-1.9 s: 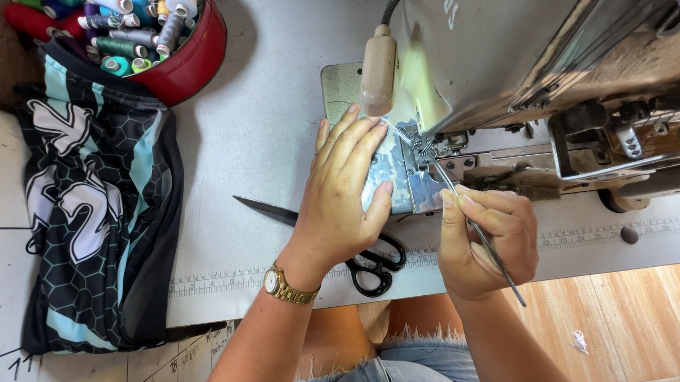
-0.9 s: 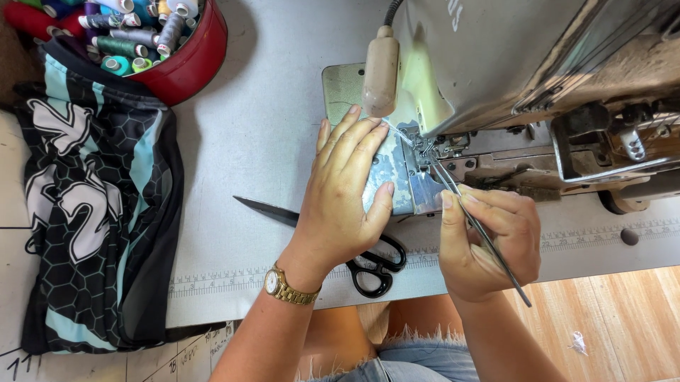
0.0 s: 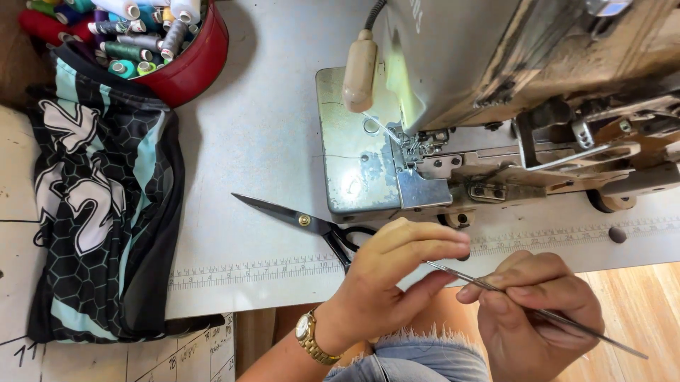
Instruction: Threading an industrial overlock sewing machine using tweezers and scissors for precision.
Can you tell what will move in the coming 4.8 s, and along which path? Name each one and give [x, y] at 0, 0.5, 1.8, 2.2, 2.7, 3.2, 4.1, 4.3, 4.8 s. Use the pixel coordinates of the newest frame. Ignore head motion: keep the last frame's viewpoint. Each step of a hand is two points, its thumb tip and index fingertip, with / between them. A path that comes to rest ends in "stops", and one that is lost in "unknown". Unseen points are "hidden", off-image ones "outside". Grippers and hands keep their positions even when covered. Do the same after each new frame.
metal tweezers: [534, 308] [520, 283] [448, 248] [448, 248] [448, 248] [448, 248] [448, 248] [443, 243] [574, 303]
black scissors: [312, 224] [312, 224] [298, 218] [439, 329] [470, 305] [487, 320] [329, 236] stops
thin dark thread: [433, 262] [419, 260] [376, 235] [362, 216] [388, 221] [385, 218] [423, 261] hidden hidden
left hand: [447, 265]/[458, 251] [411, 260]/[418, 253] [366, 234]/[372, 237] [351, 216]/[356, 222] [382, 225]/[385, 232] [376, 222]/[382, 224] [414, 261]/[419, 260] [398, 254]/[408, 247] [380, 243]/[401, 237]
right hand: [493, 294]/[515, 293] [470, 275]/[479, 266] [359, 277]/[358, 247] [472, 370]/[477, 360] [514, 365]/[492, 351] [516, 377]/[514, 355] [432, 247]/[432, 241] [450, 254]/[447, 232] [543, 301]/[546, 284]

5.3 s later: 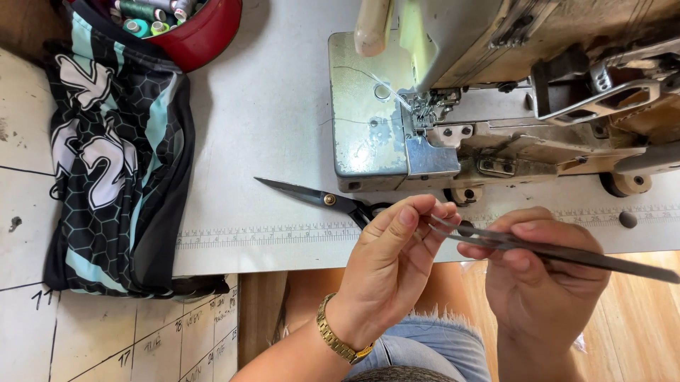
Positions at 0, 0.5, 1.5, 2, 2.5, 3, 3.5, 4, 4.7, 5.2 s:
metal tweezers: [555, 253] [531, 239] [509, 280] [510, 267] [608, 205] [490, 181] [460, 165] [445, 150] [437, 154] [432, 153]
left hand: [411, 213]/[429, 201] [414, 214]/[434, 199] [418, 222]/[418, 209] [418, 217]/[429, 220] [377, 216]/[389, 194] [391, 144]/[399, 106] [386, 145]/[394, 106] stops
right hand: [511, 255]/[522, 229] [495, 238]/[510, 225] [464, 259]/[492, 267] [478, 265]/[502, 257] [624, 220]/[619, 223] [479, 158]/[500, 171] [470, 143]/[486, 158] [460, 137]/[471, 151] [456, 136]/[467, 153] [454, 136]/[463, 154]

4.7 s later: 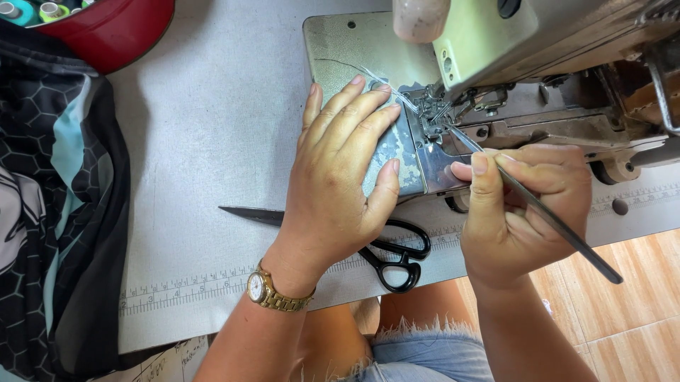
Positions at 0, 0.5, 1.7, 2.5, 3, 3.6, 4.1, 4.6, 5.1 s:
right hand: [488, 150]/[506, 172] [488, 152]/[504, 174] [494, 154]/[506, 180] [494, 156]/[504, 181] [494, 157]/[500, 183] [493, 158]/[498, 183] [490, 154]/[488, 178] [493, 155]/[498, 182] [490, 155]/[486, 179]

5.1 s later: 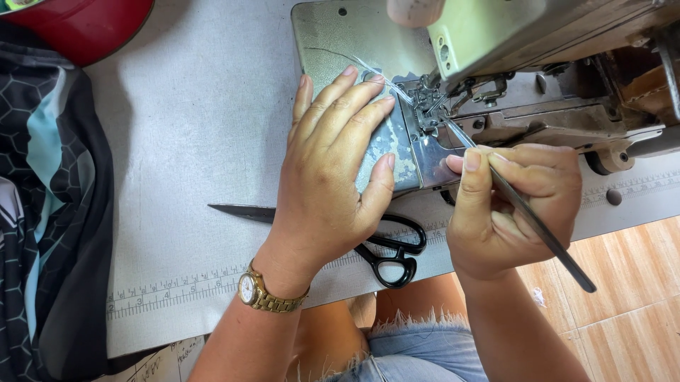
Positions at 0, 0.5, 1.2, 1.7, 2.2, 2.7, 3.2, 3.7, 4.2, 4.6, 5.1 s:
metal tweezers: [518, 204] [530, 197] [495, 233] [489, 231] [516, 222] [515, 206] [509, 203] [511, 202] [531, 270] [504, 297] [494, 300]
thin dark thread: hidden hidden [388, 156] [389, 154] hidden hidden hidden hidden hidden [410, 218] [403, 219]
left hand: [387, 156]/[392, 106] [387, 156]/[392, 105] [377, 143]/[382, 158] [376, 141]/[376, 159] [373, 144]/[388, 133] [376, 148]/[389, 131] [377, 151]/[389, 130] [377, 150]/[389, 131] [368, 163]/[383, 147] [398, 216]/[405, 218] [392, 215]/[398, 221]
right hand: [483, 149]/[479, 173] [490, 148]/[496, 168] [444, 203]/[458, 207] [436, 200]/[452, 201] [476, 185]/[499, 192] [475, 155]/[492, 177] [473, 152]/[486, 172] [474, 150]/[489, 171] [479, 231]/[500, 232] [467, 289]/[494, 285] [461, 296]/[492, 287]

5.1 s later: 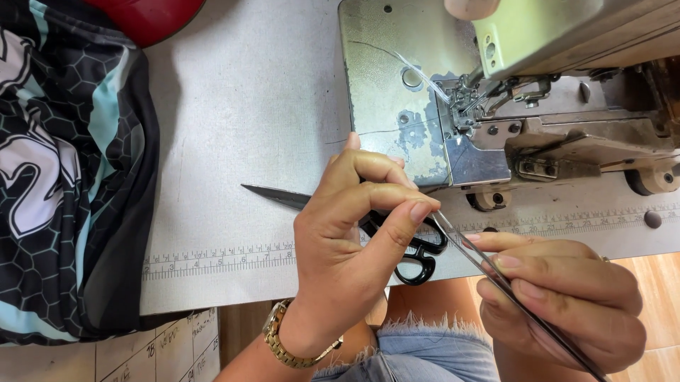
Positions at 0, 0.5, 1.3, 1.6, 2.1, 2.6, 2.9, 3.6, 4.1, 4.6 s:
metal tweezers: [518, 298] [561, 291] [581, 204] [567, 207] stops
thin dark thread: [435, 210] [447, 202] [436, 154] stops
left hand: [426, 203]/[431, 209] [402, 194]/[432, 184] [399, 143]/[425, 113] stops
right hand: [485, 292]/[518, 285] [522, 256]/[542, 267] [532, 145]/[554, 165] [524, 146]/[541, 170] [522, 145]/[534, 169] stops

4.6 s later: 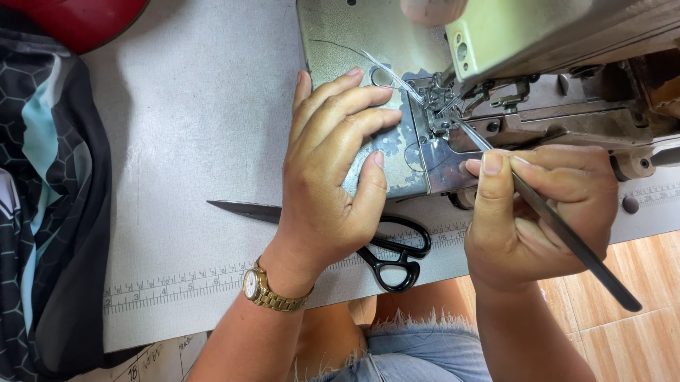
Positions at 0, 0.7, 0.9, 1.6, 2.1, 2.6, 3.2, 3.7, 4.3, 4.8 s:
left hand: [371, 153]/[397, 124] [371, 153]/[398, 123] [371, 153]/[397, 124] [371, 153]/[397, 124] [371, 153]/[398, 124] [372, 154]/[397, 123] [372, 154]/[397, 122] [372, 154]/[397, 123] [372, 153]/[397, 122] [398, 105]/[414, 81]

